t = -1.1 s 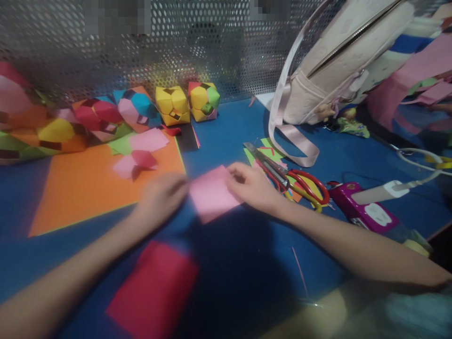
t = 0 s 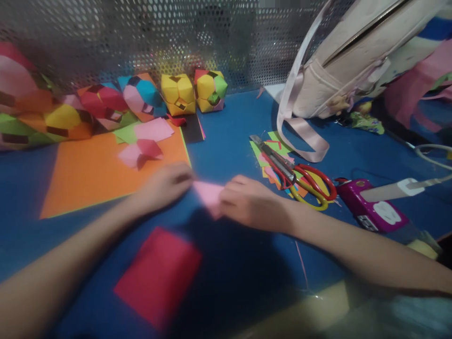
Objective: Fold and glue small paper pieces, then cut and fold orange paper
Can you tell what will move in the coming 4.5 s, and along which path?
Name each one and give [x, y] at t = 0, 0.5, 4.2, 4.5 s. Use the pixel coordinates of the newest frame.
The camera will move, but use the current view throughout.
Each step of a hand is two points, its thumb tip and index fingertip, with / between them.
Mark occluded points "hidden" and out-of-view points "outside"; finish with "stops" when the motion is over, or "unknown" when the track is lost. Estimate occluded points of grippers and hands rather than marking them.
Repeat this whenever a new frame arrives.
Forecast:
left hand: [191, 180]/[194, 184] [191, 181]/[195, 184] [218, 212]/[222, 207] [214, 214]/[225, 203]
right hand: [219, 208]/[226, 212] [220, 214]/[225, 214] [226, 188]/[222, 189] [229, 187]/[226, 190]

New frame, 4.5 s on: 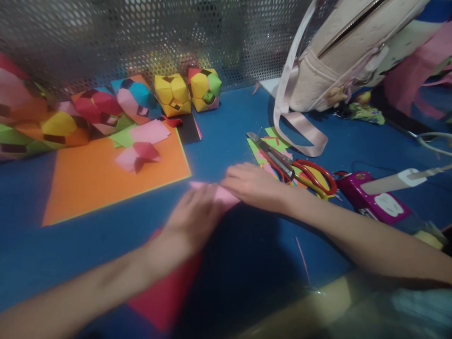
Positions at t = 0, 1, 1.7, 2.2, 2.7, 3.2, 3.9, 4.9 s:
left hand: [213, 214]/[224, 202] [218, 210]/[213, 192] [221, 211]/[222, 199] unknown
right hand: [228, 186]/[225, 189] [230, 202]/[225, 199] [234, 202]/[229, 202] [235, 202]/[237, 204] [256, 194]/[264, 202] [238, 197]/[232, 198] [261, 188]/[261, 200] [238, 193]/[236, 192]

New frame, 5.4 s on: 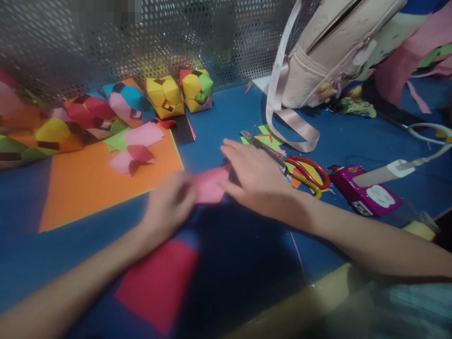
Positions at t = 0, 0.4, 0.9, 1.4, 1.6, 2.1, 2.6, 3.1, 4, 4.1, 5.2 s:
pink paper square: [210, 186] [208, 181] [212, 188] [212, 201] [211, 201] [213, 200] [212, 185] [208, 180] [208, 200] stops
right hand: [221, 178]/[219, 153] [222, 179]/[222, 145] [232, 182]/[213, 161] [221, 184]/[203, 177] [217, 189]/[203, 182] [235, 188]/[230, 191] [227, 170]/[217, 153] [229, 174]/[219, 145] [223, 187]/[202, 171] [222, 188]/[201, 173] [231, 191]/[219, 188]

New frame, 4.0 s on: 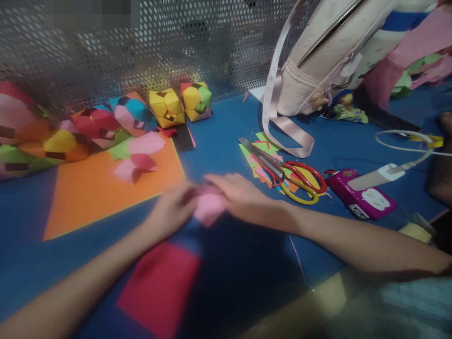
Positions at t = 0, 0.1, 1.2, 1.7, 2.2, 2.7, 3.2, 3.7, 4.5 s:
pink paper square: [209, 206] [209, 208] [208, 208] [203, 186] [196, 180] [196, 176] [198, 173] [197, 175] [201, 169]
left hand: [193, 198]/[199, 194] [194, 199]/[200, 197] [195, 201]/[195, 202] [191, 187]/[189, 179] unknown
right hand: [224, 193]/[203, 178] [222, 193]/[202, 180] [231, 197]/[219, 194] [224, 178]/[211, 169] [231, 152]/[230, 164] [230, 172]/[223, 178] [224, 157]/[223, 173] [216, 146]/[214, 149] outside

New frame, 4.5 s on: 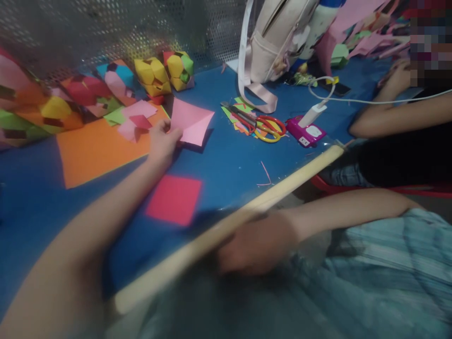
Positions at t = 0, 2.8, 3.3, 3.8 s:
pink paper square: [191, 122] [178, 135] [178, 138] [177, 135]
left hand: [181, 133]/[176, 128] [171, 134]/[166, 127] [174, 140]/[169, 134] unknown
right hand: [241, 273]/[226, 281] [187, 127]/[186, 129] [186, 127]/[189, 132] [187, 128]/[189, 133]

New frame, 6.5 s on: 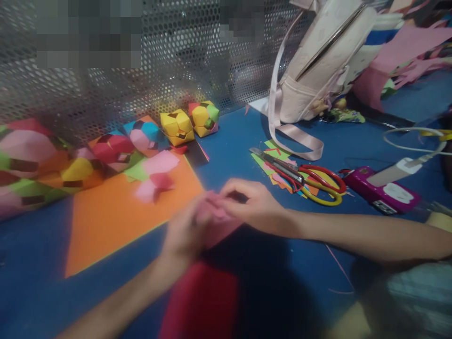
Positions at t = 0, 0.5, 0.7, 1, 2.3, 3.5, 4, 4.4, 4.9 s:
left hand: [215, 208]/[215, 203] [209, 209]/[212, 212] [209, 207]/[211, 209] [209, 200]/[211, 203] [213, 201]/[214, 204] [216, 206]/[217, 211] [210, 207]/[216, 210] [204, 209]/[214, 204] [200, 210]/[213, 206]
right hand: [217, 201]/[220, 207] [218, 213]/[215, 212] [219, 201]/[215, 208] [220, 202]/[213, 208] [216, 205]/[224, 210] [218, 200]/[223, 207] [224, 204]/[213, 210] [227, 205]/[213, 211] [223, 209]/[215, 214]

